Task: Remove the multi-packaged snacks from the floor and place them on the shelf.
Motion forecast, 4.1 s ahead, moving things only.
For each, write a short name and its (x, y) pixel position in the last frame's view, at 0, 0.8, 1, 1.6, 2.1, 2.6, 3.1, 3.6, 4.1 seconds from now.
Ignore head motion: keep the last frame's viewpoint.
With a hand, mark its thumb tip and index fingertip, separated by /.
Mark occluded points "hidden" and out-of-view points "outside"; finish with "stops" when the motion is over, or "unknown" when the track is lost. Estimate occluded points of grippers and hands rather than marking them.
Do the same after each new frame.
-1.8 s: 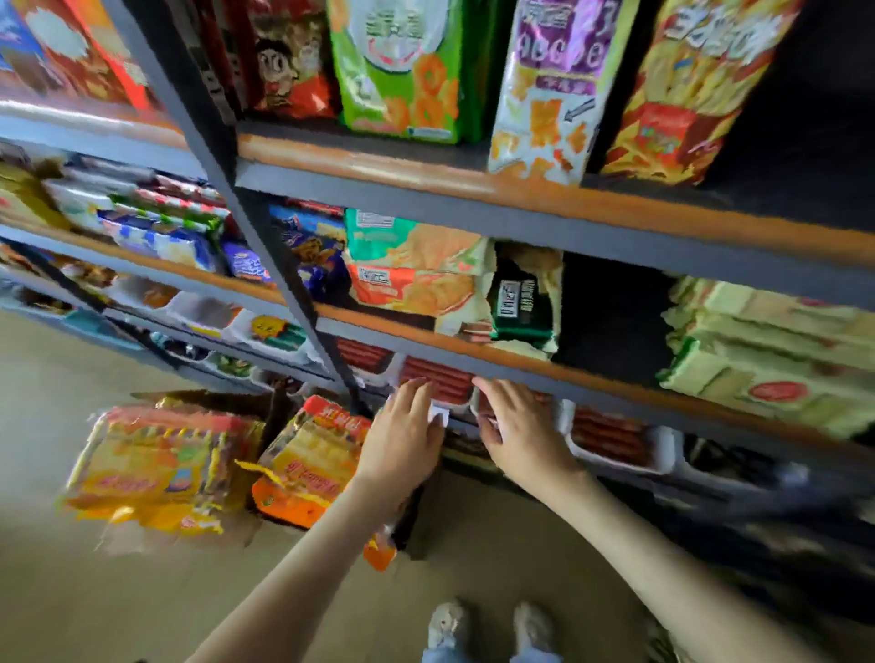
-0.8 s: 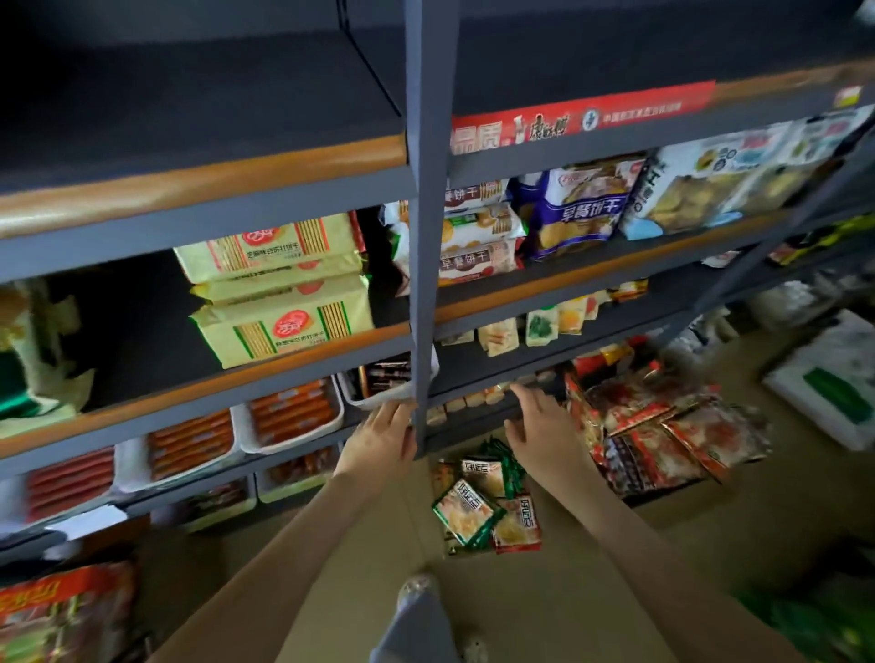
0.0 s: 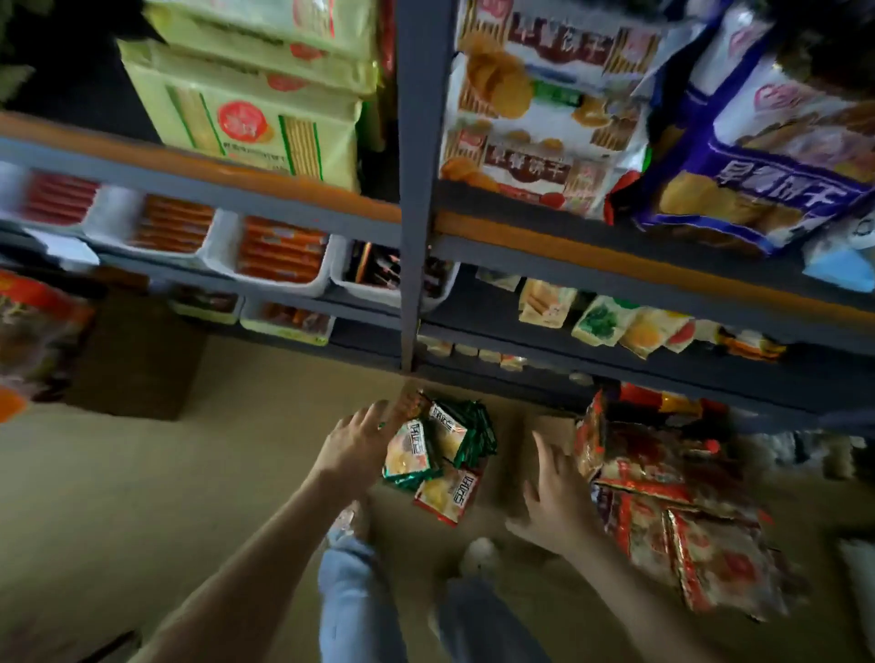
green-edged biscuit packet: (407, 452) (404, 443) (392, 450) (297, 426) outside hidden hidden outside outside
green-edged biscuit packet: (407, 480) (402, 473) (407, 442) (307, 391) outside hidden hidden hidden hidden
left hand: (364, 488)/(396, 426) (395, 458)/(382, 433) (393, 458)/(377, 437) (307, 435)/(236, 413) outside unknown
right hand: (522, 478)/(540, 425) (403, 467)/(427, 428) (395, 464)/(407, 427) (318, 442)/(313, 371) outside unknown

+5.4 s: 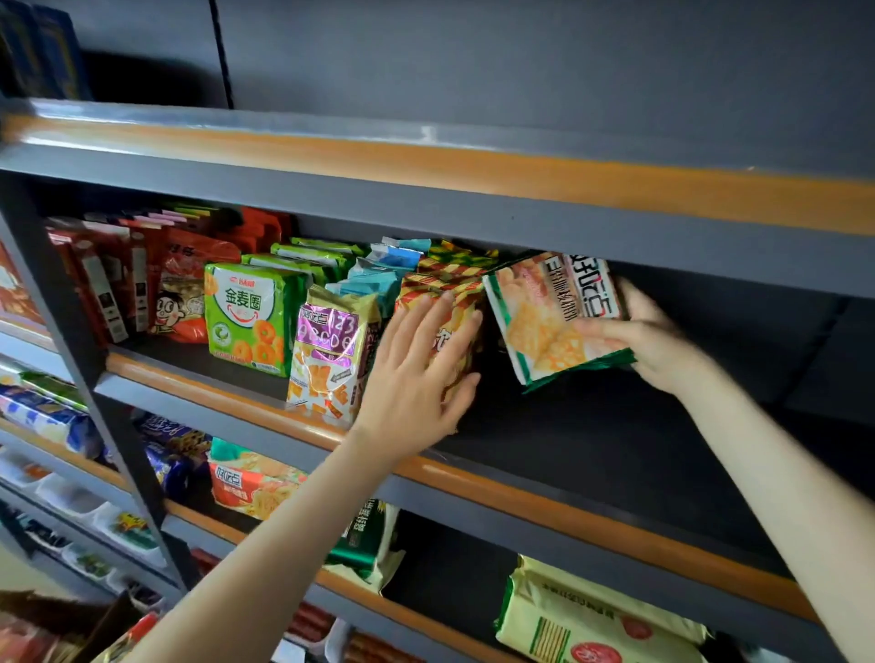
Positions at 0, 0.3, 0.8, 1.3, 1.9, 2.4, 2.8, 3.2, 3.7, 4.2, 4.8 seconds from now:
green-edged biscuit packet: (558, 317) (563, 351) (535, 331) (541, 333) (546, 320) stops
left hand: (475, 365)/(468, 306) (461, 379)/(452, 310) (452, 379)/(467, 322) (459, 380)/(471, 329) outside outside outside outside outside outside outside
right hand: (573, 330)/(574, 284) (576, 345)/(554, 294) (530, 353)/(521, 295) (539, 364)/(526, 304) outside outside outside outside outside outside outside

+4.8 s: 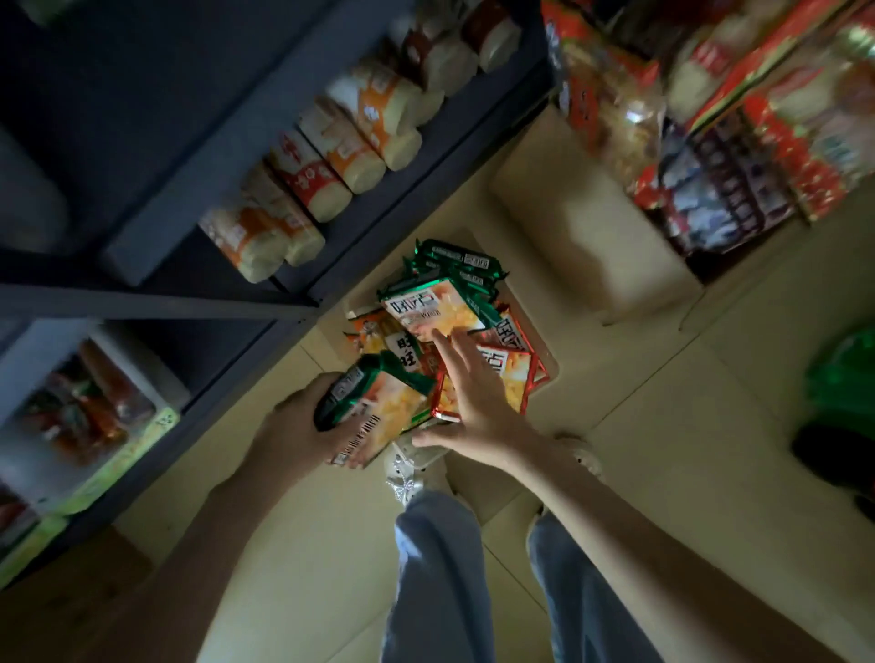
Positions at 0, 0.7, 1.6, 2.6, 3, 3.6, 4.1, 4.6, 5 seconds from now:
red-edged biscuit packet: (487, 381) (488, 387) (488, 387) (488, 387) (488, 387) (488, 387) (476, 377) (570, 350) hidden

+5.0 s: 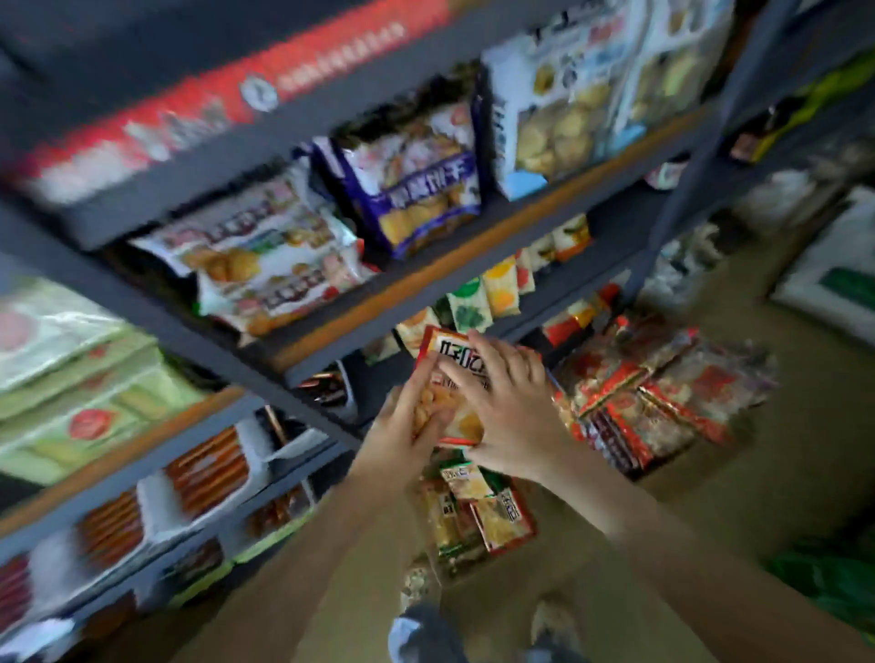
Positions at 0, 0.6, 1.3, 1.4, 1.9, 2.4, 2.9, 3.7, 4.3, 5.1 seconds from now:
red-edged biscuit packet: (462, 387) outside outside outside outside outside stops
green-edged biscuit packet: (466, 480) (466, 480) (466, 480) (466, 480) (466, 480) (466, 480) (466, 480) (466, 480) (476, 475) (474, 418)
red-edged biscuit packet: (500, 518) (500, 518) (500, 518) (500, 518) (500, 518) (500, 518) (500, 518) (500, 518) (507, 509) (548, 413)
right hand: (456, 456)/(443, 355) outside outside outside outside outside (310, 321)/(292, 277) (477, 542)/(507, 501) (483, 527)/(505, 495) (517, 470)/(550, 389)

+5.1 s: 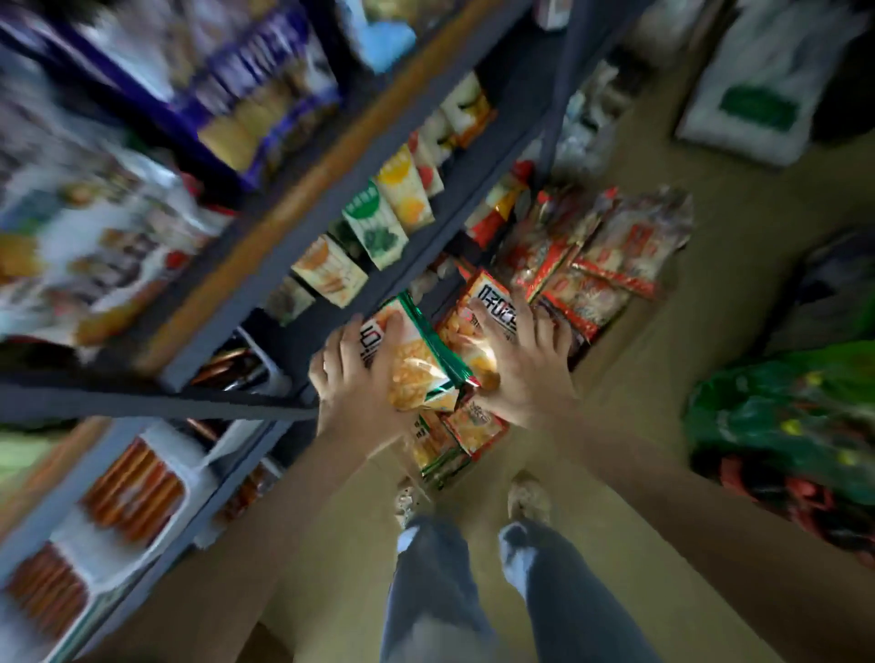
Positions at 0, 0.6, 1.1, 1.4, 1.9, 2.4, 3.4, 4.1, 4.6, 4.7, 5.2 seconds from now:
green-edged biscuit packet: (407, 358) outside hidden hidden hidden hidden hidden hidden hidden hidden hidden
red-edged biscuit packet: (485, 328) outside hidden hidden hidden hidden outside stops
left hand: (427, 417)/(391, 319) outside unknown
right hand: (468, 398)/(482, 302) (102, 538)/outside unknown

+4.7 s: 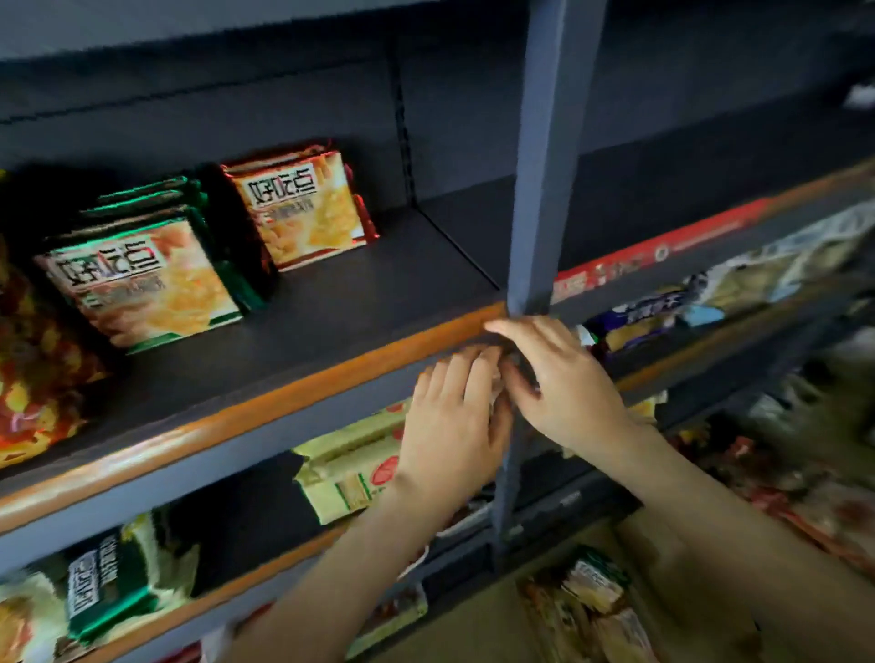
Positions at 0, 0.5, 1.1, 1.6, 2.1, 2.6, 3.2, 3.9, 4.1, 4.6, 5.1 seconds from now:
green-edged biscuit packet: hidden (609, 563) (609, 563) (604, 577) (658, 557) (739, 425) (411, 388) (150, 270) (160, 265) (161, 284) (156, 285)
green-edged biscuit packet: (596, 585) (596, 585) (596, 585) (597, 593) (651, 578) (745, 462) (440, 471) (174, 330) (194, 322) (83, 347) outside
left hand: (499, 388)/(494, 350) (673, 516)/(665, 492) (590, 587)/(603, 561) (592, 584)/(603, 560) (630, 580)/(643, 544) (717, 478)/(715, 401) (397, 480)/(346, 364) (170, 342)/(91, 240) (186, 323)/(144, 223) outside outside
right hand: (506, 356)/(491, 321) (738, 551)/(733, 520) (627, 611)/(635, 590) (600, 605)/(612, 577) (656, 582)/(666, 548) (745, 458)/(747, 402) (455, 467)/(426, 352) (197, 341)/(220, 275) (226, 335)/(225, 265) (215, 283)/(178, 193) (213, 336)/(101, 236)

